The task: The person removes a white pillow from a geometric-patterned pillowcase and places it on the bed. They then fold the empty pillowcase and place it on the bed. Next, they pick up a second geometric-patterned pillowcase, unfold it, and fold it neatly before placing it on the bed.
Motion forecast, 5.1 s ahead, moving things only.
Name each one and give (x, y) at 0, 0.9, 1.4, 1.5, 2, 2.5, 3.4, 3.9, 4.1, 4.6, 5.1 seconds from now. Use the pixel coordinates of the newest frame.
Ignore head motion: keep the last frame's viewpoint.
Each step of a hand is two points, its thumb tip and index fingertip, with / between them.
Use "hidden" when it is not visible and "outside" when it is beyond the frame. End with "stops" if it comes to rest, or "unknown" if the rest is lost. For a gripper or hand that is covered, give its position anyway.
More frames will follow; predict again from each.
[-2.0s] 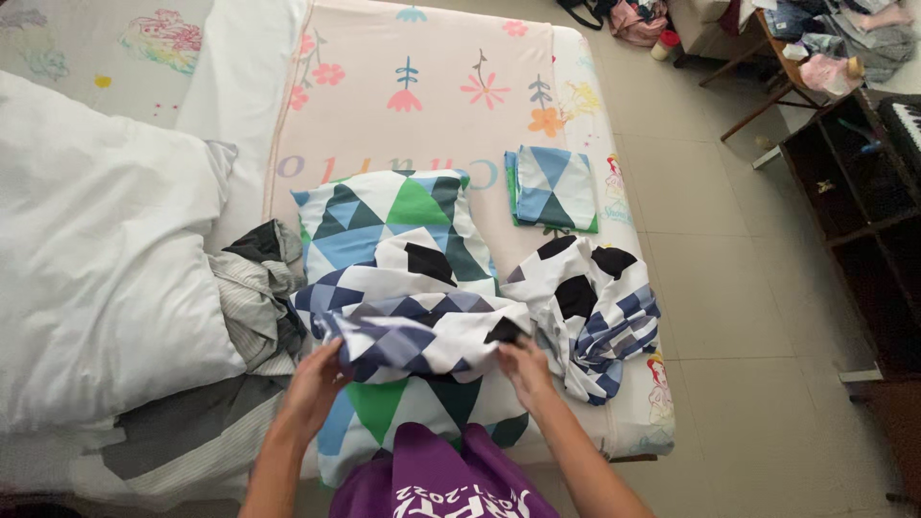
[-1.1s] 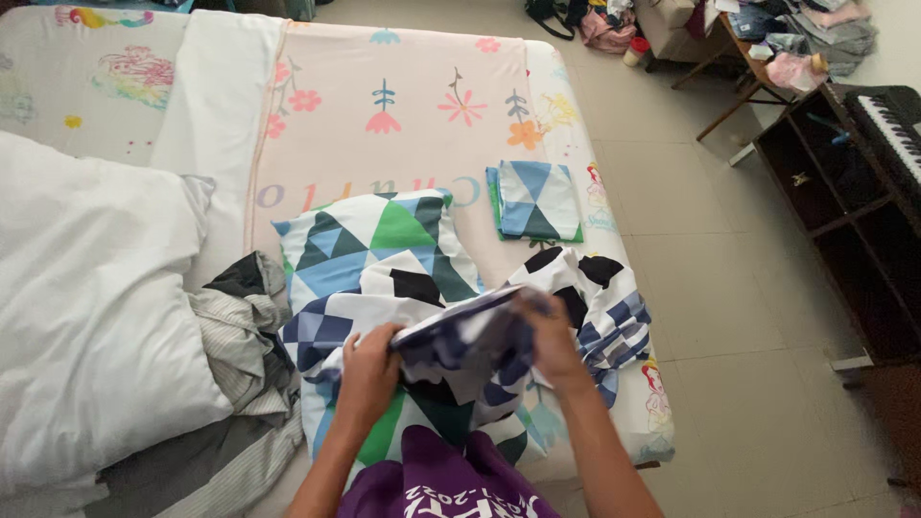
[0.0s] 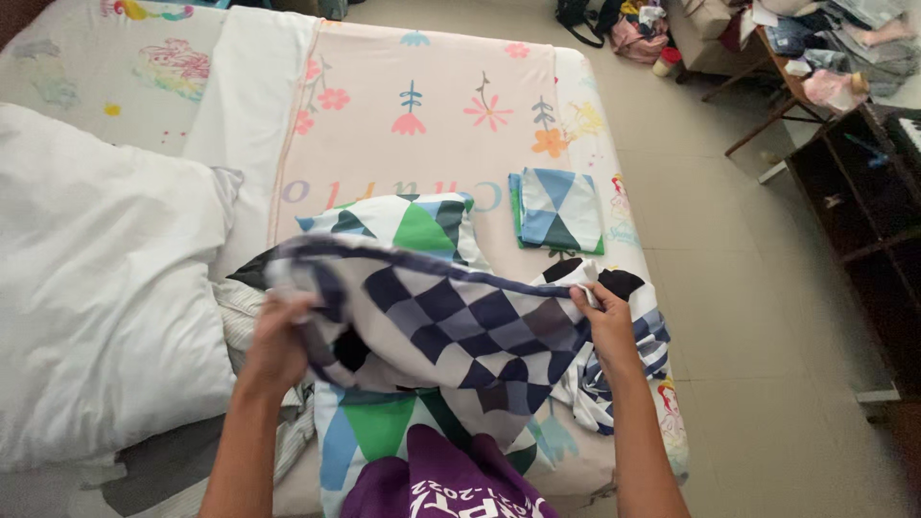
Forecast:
navy, black and white checkered pillowcase: (439, 324) (441, 329) (382, 244) (392, 259) (411, 326) (414, 231) (413, 327) (416, 328) (418, 326) (416, 321) (406, 324)
left hand: (312, 293)/(320, 277) (346, 313)/(350, 290) (240, 214)/(227, 198) (264, 247)/(256, 225) (273, 399)/(279, 383) (226, 226)/(210, 213) (224, 418)/(227, 398) (223, 406)/(206, 397) (230, 408)/(206, 406) (232, 389)/(242, 386) (266, 375)/(242, 365)
right hand: (572, 290)/(567, 291) (597, 293)/(597, 271) (586, 293)/(581, 270) (573, 310)/(569, 290) (563, 386)/(568, 362) (637, 240)/(616, 214) (615, 402)/(620, 381) (614, 376)/(613, 364) (616, 383)/(619, 364) (612, 390)/(610, 379) (581, 386)/(581, 365)

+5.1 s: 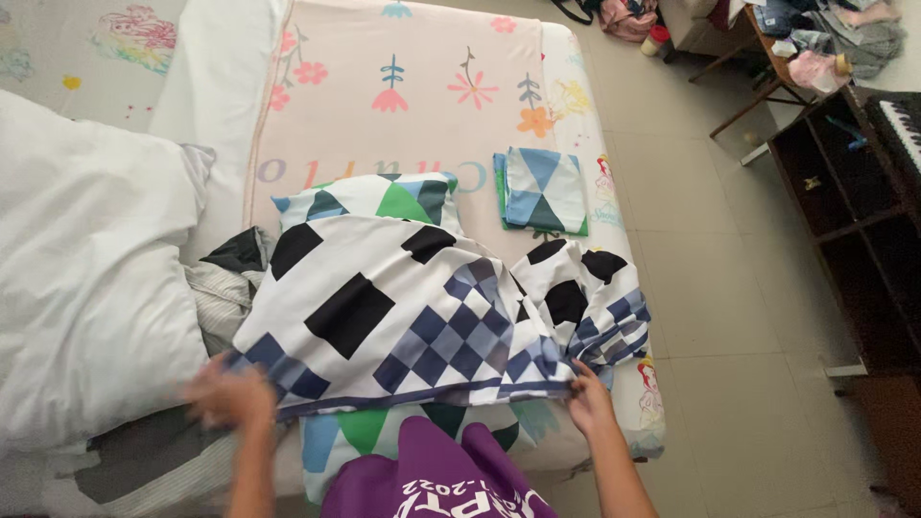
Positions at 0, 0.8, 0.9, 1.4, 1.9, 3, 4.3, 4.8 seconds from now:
navy, black and white checkered pillowcase: (396, 317) (405, 321) (410, 324) (399, 322) (401, 329) (393, 322) (412, 307) (440, 318)
left hand: (252, 369)/(226, 359) (503, 383)/(495, 361) (498, 381)/(493, 381) (508, 383)/(502, 379) (504, 402)/(487, 385) (456, 379)/(478, 335) (239, 324)/(250, 309) (471, 303)/(479, 275)
right hand: (572, 380)/(572, 359) (580, 396)/(570, 381) (582, 401)/(574, 391) (525, 361)/(492, 387) (559, 383)/(546, 387) (539, 359)/(509, 340) (597, 309)/(596, 297) (484, 289)/(491, 266)

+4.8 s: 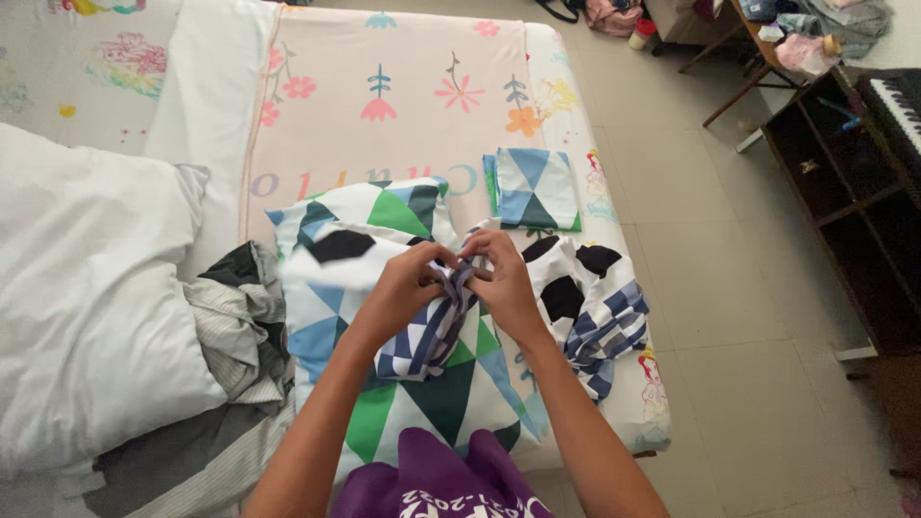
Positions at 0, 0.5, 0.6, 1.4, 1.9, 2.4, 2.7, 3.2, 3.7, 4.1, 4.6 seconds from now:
navy, black and white checkered pillowcase: (417, 309) (418, 312) (420, 315) (419, 266) (446, 257) (449, 284) (435, 281) (456, 276) (447, 271) (429, 294) (405, 183)
left hand: (447, 292)/(453, 264) (455, 295)/(468, 270) (454, 288)/(460, 270) (329, 219)/(319, 217) (314, 205)/(319, 207) (333, 179)/(333, 182) (332, 200)/(330, 203) (405, 265)/(398, 225) (380, 242)/(384, 220) (346, 257)/(343, 248) (316, 217)/(332, 195)
right hand: (460, 278)/(464, 254) (464, 281)/(476, 266) (470, 279)/(476, 272) (501, 319)/(511, 294) (562, 250)/(580, 251) (603, 239)/(618, 239) (566, 261)/(580, 260) (588, 206)/(606, 209) (533, 254)/(546, 212) (512, 252)/(510, 247) (533, 223)/(518, 184)

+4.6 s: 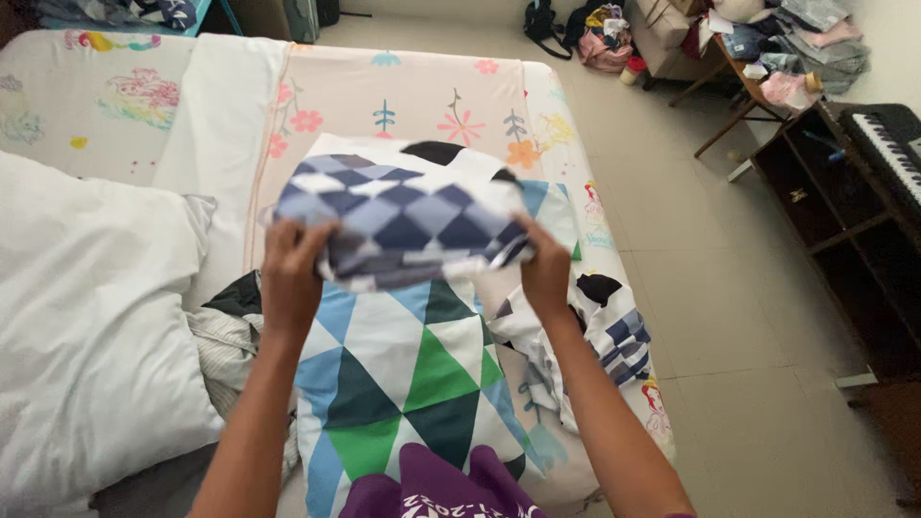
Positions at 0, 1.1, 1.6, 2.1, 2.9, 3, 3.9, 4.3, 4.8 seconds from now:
navy, black and white checkered pillowcase: (403, 213) (394, 338) (397, 312) (393, 295) (390, 281) (390, 283) (420, 336) (395, 329) (395, 355)
left hand: (314, 247)/(330, 226) (310, 452)/(324, 442) (316, 359)/(318, 344) (320, 287)/(316, 279) (337, 273)/(302, 281) (342, 286)/(304, 293) (359, 355)/(360, 354) (383, 358)/(383, 359) (362, 356)/(374, 357)
right hand: (530, 250)/(514, 213) (510, 427)/(505, 420) (505, 346)/(506, 336) (473, 282)/(472, 276) (460, 290)/(472, 290) (461, 302)/(469, 308) (514, 341)/(514, 340) (406, 352)/(407, 334) (383, 423)/(389, 409)

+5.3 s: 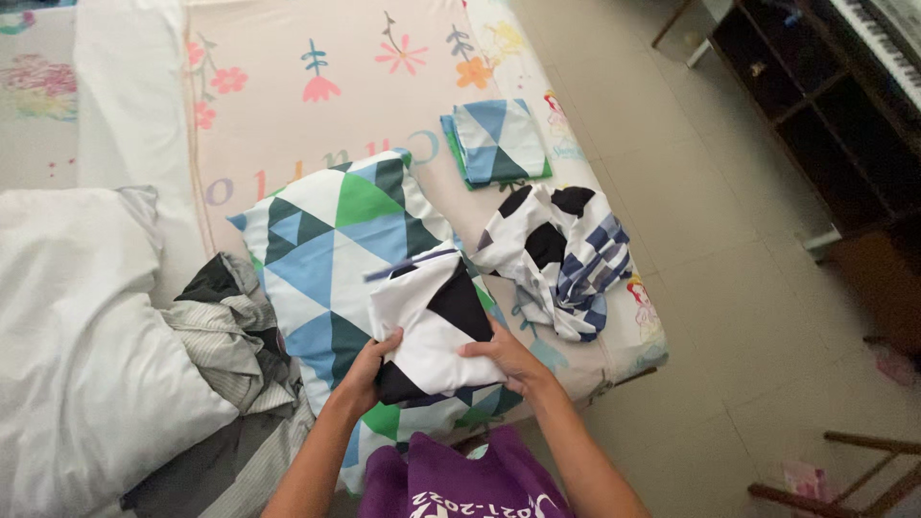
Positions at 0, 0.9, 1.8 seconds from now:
navy, black and white checkered pillowcase: (432, 328) (512, 280) (554, 268)
left hand: (398, 329)/(399, 335) (462, 274)/(495, 284) (525, 237)/(514, 260)
right hand: (461, 352)/(464, 313) (554, 291)/(533, 255) (598, 216)/(575, 233)

